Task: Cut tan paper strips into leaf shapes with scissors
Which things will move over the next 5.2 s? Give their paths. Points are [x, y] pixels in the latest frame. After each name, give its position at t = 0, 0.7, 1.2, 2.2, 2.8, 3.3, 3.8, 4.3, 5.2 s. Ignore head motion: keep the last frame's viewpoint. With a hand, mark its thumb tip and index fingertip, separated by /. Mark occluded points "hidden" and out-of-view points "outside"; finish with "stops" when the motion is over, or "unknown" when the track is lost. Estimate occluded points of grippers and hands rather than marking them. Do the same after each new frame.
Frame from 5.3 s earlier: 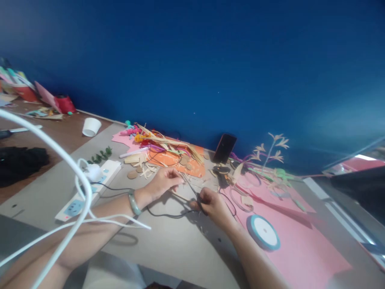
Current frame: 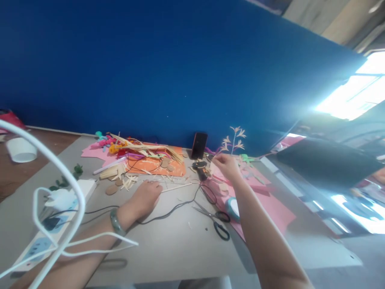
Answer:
narrow tan paper strip: hidden hidden [219, 163] [164, 180] [166, 186] [166, 191] [173, 182] [173, 179] [170, 180]
left hand: [158, 194]/[159, 196] [158, 191]/[157, 195] [158, 190]/[158, 194] [163, 175]/[164, 182] [171, 188]/[163, 199] [173, 193]/[159, 201] [168, 183]/[166, 191] [166, 180]/[164, 188] [164, 179]/[161, 187]
right hand: [214, 160]/[213, 162] [211, 176]/[210, 173] [220, 162]/[222, 165] [168, 190]/[164, 192] [167, 186]/[166, 189] [167, 191]/[168, 193] [180, 177]/[183, 185] [185, 173]/[184, 179] [180, 176]/[180, 183]

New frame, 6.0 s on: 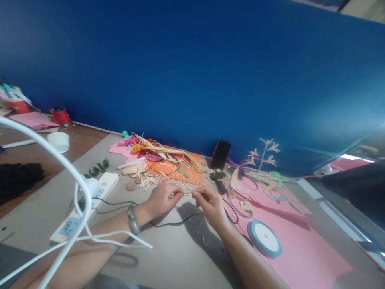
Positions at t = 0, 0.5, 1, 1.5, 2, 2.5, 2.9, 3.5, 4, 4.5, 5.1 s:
black-handled scissors: [237, 238] [237, 238] [237, 238] [231, 240] [236, 244] [241, 221] [203, 180] [192, 197] [195, 201] [194, 203] [193, 205]
narrow tan paper strip: [188, 193] [187, 194] [190, 190] [185, 185] [181, 182] [179, 181] [180, 182] [183, 189] [183, 192] stops
left hand: [182, 193]/[183, 198] [183, 193]/[180, 199] [179, 183]/[176, 185] [179, 183]/[176, 186] [178, 182]/[175, 184] [177, 181]/[176, 183] [177, 179]/[175, 182] [180, 189]/[180, 189] [181, 191]/[178, 196] [181, 194]/[184, 188] [183, 189]/[181, 194]
right hand: [193, 191]/[194, 196] [195, 201]/[194, 205] [204, 192]/[206, 197] [242, 242]/[240, 243] [259, 258]/[247, 252] [250, 230]/[246, 221] [205, 191]/[206, 186] [191, 208]/[201, 205] [197, 209]/[206, 209] [201, 211]/[206, 211] [200, 212]/[203, 213]

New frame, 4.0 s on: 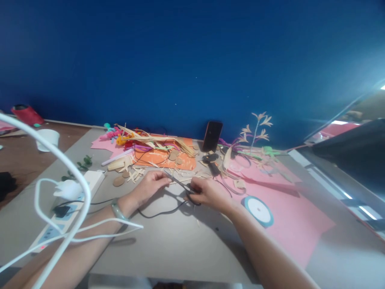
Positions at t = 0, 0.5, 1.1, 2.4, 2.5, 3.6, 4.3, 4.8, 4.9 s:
black-handled scissors: [186, 188] [185, 190] [184, 192] [188, 182] [188, 182] [198, 178] [210, 170] [212, 169] [212, 168]
narrow tan paper strip: [174, 180] [174, 180] [174, 182] [183, 193] [182, 192] [179, 190] [180, 185] stops
left hand: [172, 180]/[169, 185] [171, 183]/[175, 176] [173, 178]/[173, 182] [183, 205]/[183, 212] [184, 206]/[183, 214] [182, 195]/[174, 199] [179, 195]/[168, 194] [178, 189]/[172, 194] [178, 188]/[173, 196]
right hand: [190, 195]/[199, 194] [194, 196]/[199, 195] [194, 197]/[197, 198] [181, 191]/[186, 188] [180, 190]/[187, 188] [180, 189]/[192, 186] [189, 182]/[201, 179] [192, 178]/[204, 177] [192, 177]/[204, 177]

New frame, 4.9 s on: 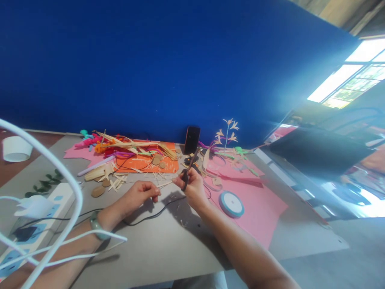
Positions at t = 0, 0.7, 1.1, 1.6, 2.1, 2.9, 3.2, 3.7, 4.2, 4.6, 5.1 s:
black-handled scissors: [189, 169] [183, 173] [178, 175] [185, 173] [187, 172] [182, 175] [179, 184] [183, 183] [166, 184] stops
narrow tan paper strip: [165, 185] [164, 185] [161, 187] [163, 184] [163, 185] [159, 183] [156, 180] [157, 181] [160, 188] stops
left hand: [161, 190]/[157, 199] [163, 191]/[163, 200] [162, 191]/[158, 198] [163, 192]/[159, 197] [161, 192]/[159, 194] [157, 183]/[156, 185] [155, 180]/[153, 183] [158, 184]/[155, 186] [161, 189]/[158, 192] [162, 191]/[156, 198] [160, 188]/[157, 194]
right hand: [173, 179]/[184, 177] [167, 186]/[177, 183] [162, 189]/[173, 184] [167, 184]/[177, 181] [169, 181]/[176, 178] [180, 181]/[187, 179] [189, 188]/[189, 185] [193, 187]/[190, 187] [171, 189]/[167, 180] [166, 189]/[166, 194] [165, 196]/[163, 201]

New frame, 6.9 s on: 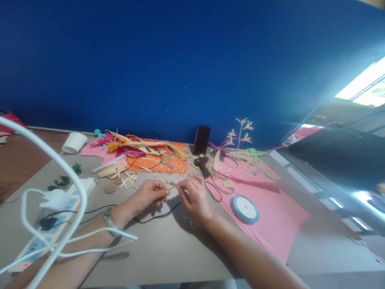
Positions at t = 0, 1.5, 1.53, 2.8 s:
right hand: [180, 186]/[179, 190] [173, 187]/[174, 191] [173, 187]/[174, 191] [183, 179]/[182, 181]

